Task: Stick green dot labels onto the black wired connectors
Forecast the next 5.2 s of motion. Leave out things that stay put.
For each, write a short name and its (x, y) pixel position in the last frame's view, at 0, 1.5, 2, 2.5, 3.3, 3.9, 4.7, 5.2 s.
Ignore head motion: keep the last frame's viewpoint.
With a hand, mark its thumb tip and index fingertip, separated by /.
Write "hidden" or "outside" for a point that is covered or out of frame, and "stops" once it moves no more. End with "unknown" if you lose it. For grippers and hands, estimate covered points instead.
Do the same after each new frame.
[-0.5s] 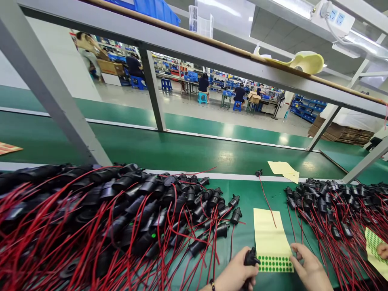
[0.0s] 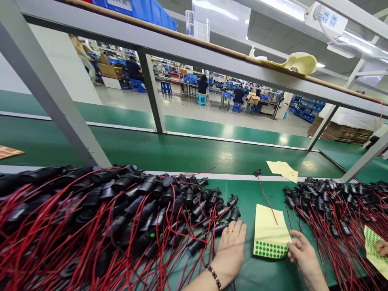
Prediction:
yellow sheet of green dot stickers: (271, 233) (275, 252) (278, 263) (277, 252) (276, 253) (273, 250) (271, 244) (271, 243)
right hand: (288, 240)/(291, 233) (291, 269)/(296, 281) (288, 280)/(280, 276) (287, 269)/(283, 273) (287, 275)/(282, 275) (287, 269)/(288, 278) (290, 269)/(296, 268) (289, 268)/(295, 266)

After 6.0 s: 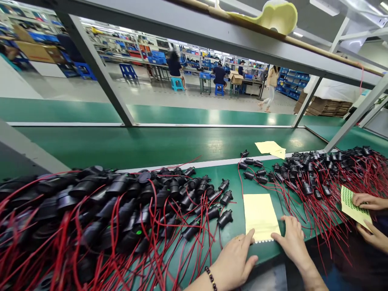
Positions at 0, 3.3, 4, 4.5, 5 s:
right hand: (277, 233)/(281, 221) (271, 216)/(273, 223) (272, 225)/(272, 232) (273, 217)/(273, 217) (280, 206)/(284, 198)

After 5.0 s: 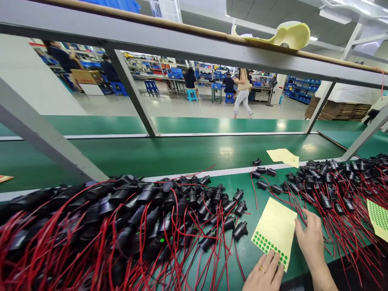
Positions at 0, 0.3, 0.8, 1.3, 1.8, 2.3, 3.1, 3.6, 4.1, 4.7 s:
black connector with red wire: (240, 231) (240, 231) (240, 231) (244, 230) (247, 248) (249, 261) (250, 265) (251, 266) (252, 266) (239, 217)
left hand: (279, 276)/(282, 265) (268, 276)/(273, 262) (271, 276)/(274, 261) (238, 238)/(243, 223) (251, 259)/(250, 249) (256, 272)/(251, 257) (261, 279)/(255, 263) (260, 276)/(255, 264) (258, 280)/(256, 264) (241, 228)/(242, 215)
right hand: (298, 219)/(302, 210) (272, 229)/(268, 232) (262, 233)/(259, 235) (262, 230)/(263, 235) (268, 236)/(271, 244) (258, 259)/(258, 268) (258, 262)/(258, 271) (256, 271)/(258, 261) (255, 273)/(257, 259) (268, 245)/(266, 242)

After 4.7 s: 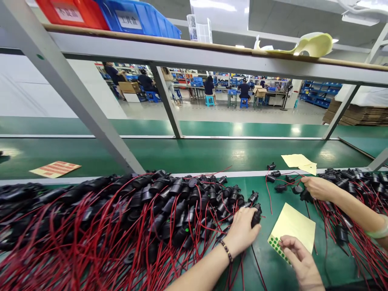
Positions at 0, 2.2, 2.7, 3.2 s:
black connector with red wire: hidden (284, 164) (284, 234) (267, 259)
left hand: (258, 227)/(258, 215) (283, 155)/(282, 159) unknown
right hand: (285, 248)/(283, 244) (324, 244)/(311, 253) (291, 242)/(284, 237) (302, 265)/(301, 264)

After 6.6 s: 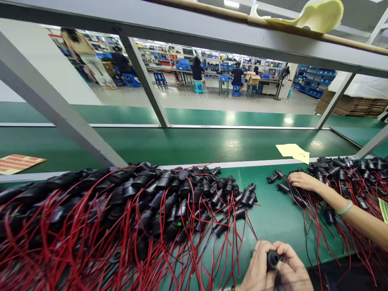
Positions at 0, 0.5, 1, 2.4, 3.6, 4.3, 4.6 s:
yellow sheet of green dot stickers: (286, 221) (286, 221) (286, 221) (286, 221) (301, 232) (280, 207) (281, 214)
black connector with red wire: (273, 259) (271, 261) (236, 190) hidden hidden hidden hidden
black connector with red wire: (283, 188) (283, 188) (283, 188) (284, 187) (270, 217) (261, 196) (261, 196)
left hand: (272, 270)/(277, 255) (265, 270)/(272, 251) (235, 195)/(234, 186) (267, 224)/(267, 221) (279, 221)/(281, 226) (267, 199)/(268, 201) (269, 200)/(268, 200)
right hand: (277, 261)/(278, 254) (274, 263)/(271, 244) (283, 240)/(280, 243) (292, 195)/(286, 198) (331, 243)/(323, 238) (305, 225)/(304, 213) (301, 222)/(300, 212)

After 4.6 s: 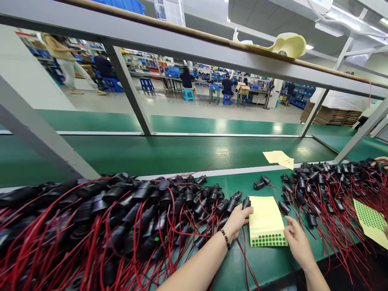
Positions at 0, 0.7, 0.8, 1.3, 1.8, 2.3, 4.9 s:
black connector with red wire: (246, 205) (244, 223) (245, 223) (244, 225) (254, 239) (255, 237) (235, 229)
left hand: (253, 208)/(253, 209) (254, 227)/(253, 226) (254, 227)/(252, 227) (254, 228)/(251, 230) (265, 252)/(261, 240) (267, 248)/(262, 240) (235, 241)/(236, 226)
right hand: (284, 229)/(284, 218) (265, 237)/(259, 240) (264, 237)/(258, 240) (263, 238)/(257, 241) (271, 242)/(271, 247) (278, 244)/(275, 249) (261, 243)/(260, 237)

